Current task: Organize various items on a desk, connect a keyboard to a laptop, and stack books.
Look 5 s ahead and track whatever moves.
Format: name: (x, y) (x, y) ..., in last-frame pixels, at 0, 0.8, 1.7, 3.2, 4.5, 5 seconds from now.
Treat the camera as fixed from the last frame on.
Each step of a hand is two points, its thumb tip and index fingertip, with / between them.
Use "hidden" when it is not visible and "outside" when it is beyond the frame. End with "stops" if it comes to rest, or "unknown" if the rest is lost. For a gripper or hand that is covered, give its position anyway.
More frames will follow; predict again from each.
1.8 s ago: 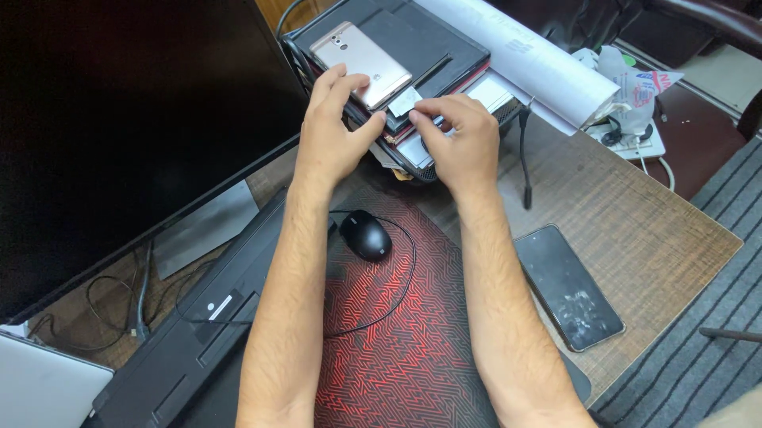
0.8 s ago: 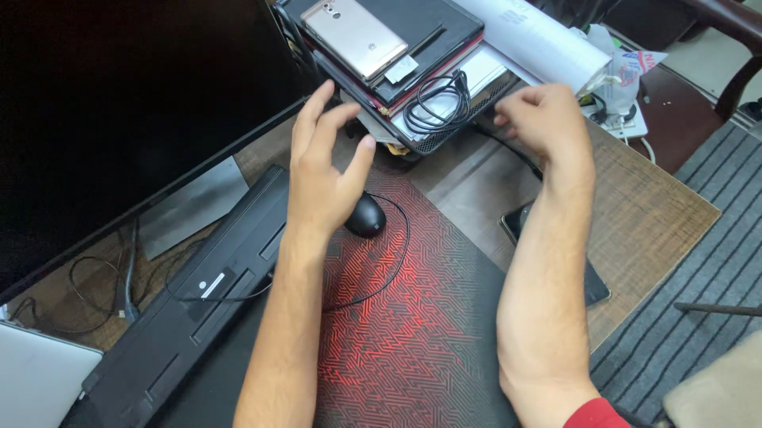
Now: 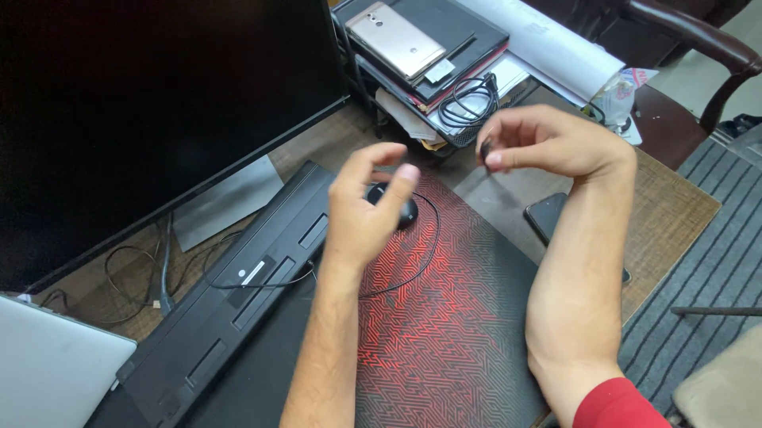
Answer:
short black stalk cable: (485, 155) (451, 125) (456, 34) hidden hidden hidden
black smartphone: (548, 219) (548, 219) (548, 219) (572, 259) (388, 34) (384, 28)
left hand: (415, 173)/(403, 146) (405, 170)/(387, 134) (377, 159)/(365, 132) (177, 313)/(153, 276) (253, 315)/(257, 297) (254, 318)/(258, 300)
right hand: (493, 163)/(485, 156) (503, 120)/(495, 105) (439, 103)/(442, 72) (549, 273)/(597, 217) (384, 59)/outside (383, 59)/outside

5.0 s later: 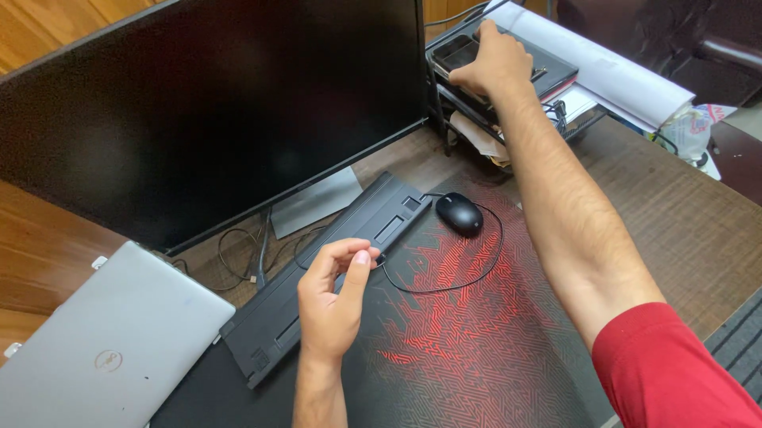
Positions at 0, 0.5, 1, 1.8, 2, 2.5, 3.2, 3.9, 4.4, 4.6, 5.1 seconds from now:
black smartphone: (460, 56) (457, 60) (481, 60) hidden hidden hidden hidden hidden hidden hidden hidden
left hand: (366, 256)/(367, 245) (369, 257)/(371, 246) (342, 252)/(343, 239) (383, 346)/(367, 318) (382, 345)/(352, 304) (385, 350)/(367, 317) (382, 379)/(358, 339) outside outside outside outside
right hand: (456, 80)/(481, 35) (453, 87)/(478, 37) (424, 152)/(433, 114) (402, 323)/(382, 289) (403, 315)/(386, 295) (406, 320)/(392, 298) (401, 318)/(386, 290) (342, 406)/(324, 400) outside outside outside/(325, 415)

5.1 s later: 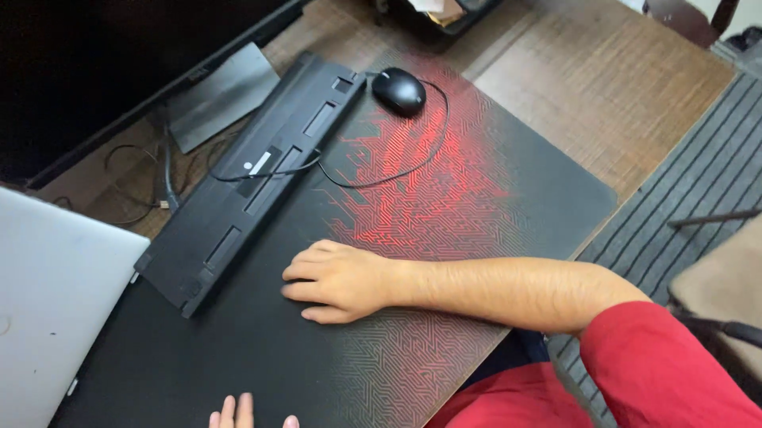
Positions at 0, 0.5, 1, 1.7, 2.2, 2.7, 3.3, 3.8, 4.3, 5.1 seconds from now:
black wired keyboard: (252, 181) (252, 181) (252, 181) (253, 191) (223, 259) (227, 261) (339, 307) (333, 326) (349, 322) (349, 322)
left hand: (287, 402)/(236, 389) (283, 407)/(243, 393) (278, 414)/(222, 390) (222, 298)/(159, 285) (111, 351)/(91, 361) (46, 383)/(83, 365) (180, 386)/(202, 381) (198, 385)/(194, 394) (270, 288)/(240, 267) (352, 211)/(298, 147)
right hand: (310, 320)/(279, 289) (314, 311)/(290, 285) (316, 135)/(316, 109) (328, 65)/(345, 54) (295, 105)/(301, 96) (307, 86)/(303, 98) (419, 147)/(408, 150) (417, 179)/(417, 170) (436, 112)/(451, 95) (348, 84)/(340, 63)

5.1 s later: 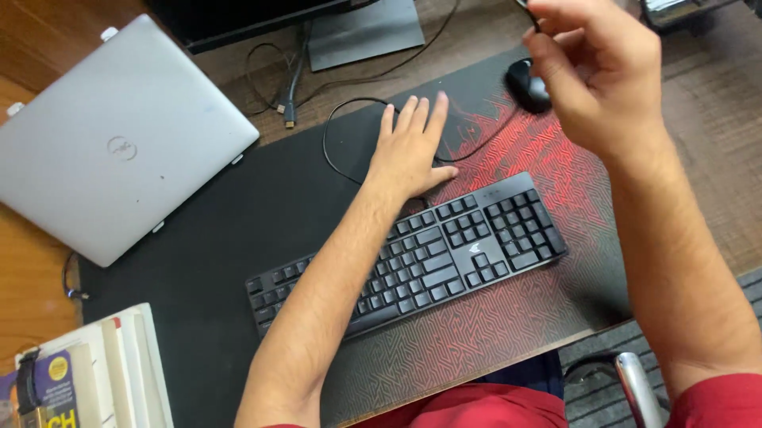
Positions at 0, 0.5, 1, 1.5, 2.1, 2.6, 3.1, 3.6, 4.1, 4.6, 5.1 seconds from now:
silver Dell laptop: (121, 147) (121, 147) (121, 147) (121, 147) (121, 147) (121, 147) (121, 147) (121, 147) (121, 147) (179, 123) (182, 122)
left hand: (452, 169)/(438, 85) (331, 134)/(310, 135) (433, 106)/(407, 58) (176, 16)/(157, 25) (197, 38)/(184, 46) (257, 40)/(243, 47) (285, 70)/(269, 86) (285, 141)/(285, 136) (250, 141)/(239, 126) (273, 139)/(197, 97) (272, 146)/(198, 97)
right hand: (545, 37)/(551, 12) outside (449, 49)/(442, 41) outside (553, 18)/(549, 9) (416, 69)/outside (359, 64)/(371, 66) (337, 111)/(327, 90) (262, 121)/(261, 118) (248, 83)/(251, 95) (248, 83)/(248, 95)

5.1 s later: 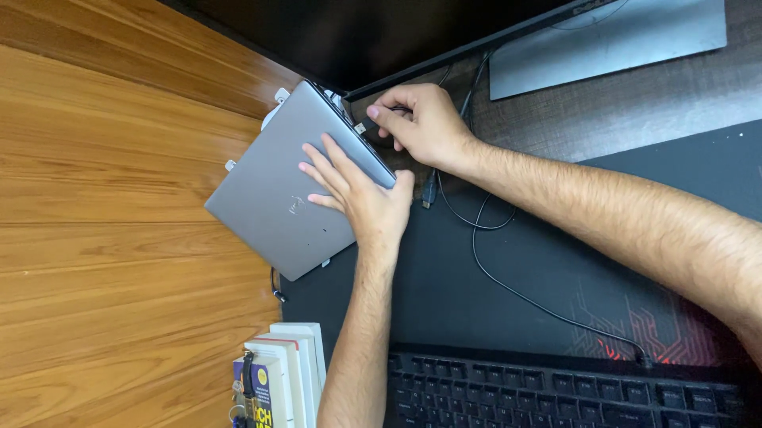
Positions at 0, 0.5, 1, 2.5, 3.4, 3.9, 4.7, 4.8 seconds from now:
gray HDMI cable: (468, 105) (468, 105) (468, 105) (360, 82) (345, 89) (338, 96) (411, 100) (411, 100)
silver Dell laptop: (296, 200) (296, 203) (291, 203) (294, 194) (293, 197) (288, 198) (275, 200) (276, 200)
left hand: (404, 176)/(320, 138) (401, 179)/(322, 137) (400, 182)/(321, 139) (387, 180)/(317, 139) (386, 180)/(323, 138) (387, 182)/(322, 141) (374, 140)/(331, 117) (377, 144)/(332, 119)
right hand: (371, 112)/(374, 118) (357, 119)/(362, 121) (396, 122)/(405, 115) (356, 101)/(361, 79) (345, 117)/(347, 99) (336, 112)/(342, 106) (335, 129)/(326, 111) (331, 140)/(319, 122)

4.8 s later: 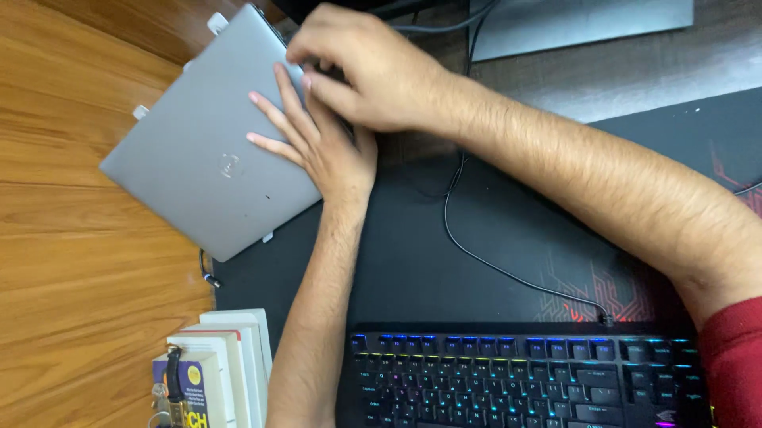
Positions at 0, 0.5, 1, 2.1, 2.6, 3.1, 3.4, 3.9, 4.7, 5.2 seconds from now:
black wired keyboard: (545, 378) (545, 378) (545, 378) (545, 378) (545, 378) (569, 356) (571, 356) (570, 341) (553, 198) (584, 193)
silver Dell laptop: (231, 164) (220, 206) stops
left hand: (348, 109)/(301, 74) (363, 151)/(321, 123) (365, 207)/(356, 178) (357, 222)/(357, 203) (458, 360)/(435, 285) outside/(535, 405) outside/(538, 400) outside/(532, 383) (495, 336)/(509, 208) (498, 326)/(455, 258)
right hand: (305, 89)/(292, 66) (390, 375)/(377, 345) (680, 364)/(675, 310) (699, 296)/(692, 265) (700, 335)/(686, 278) outside/(582, 388) outside/(561, 400) outside/(569, 396) (651, 354)/(638, 200) (660, 326)/(646, 172)

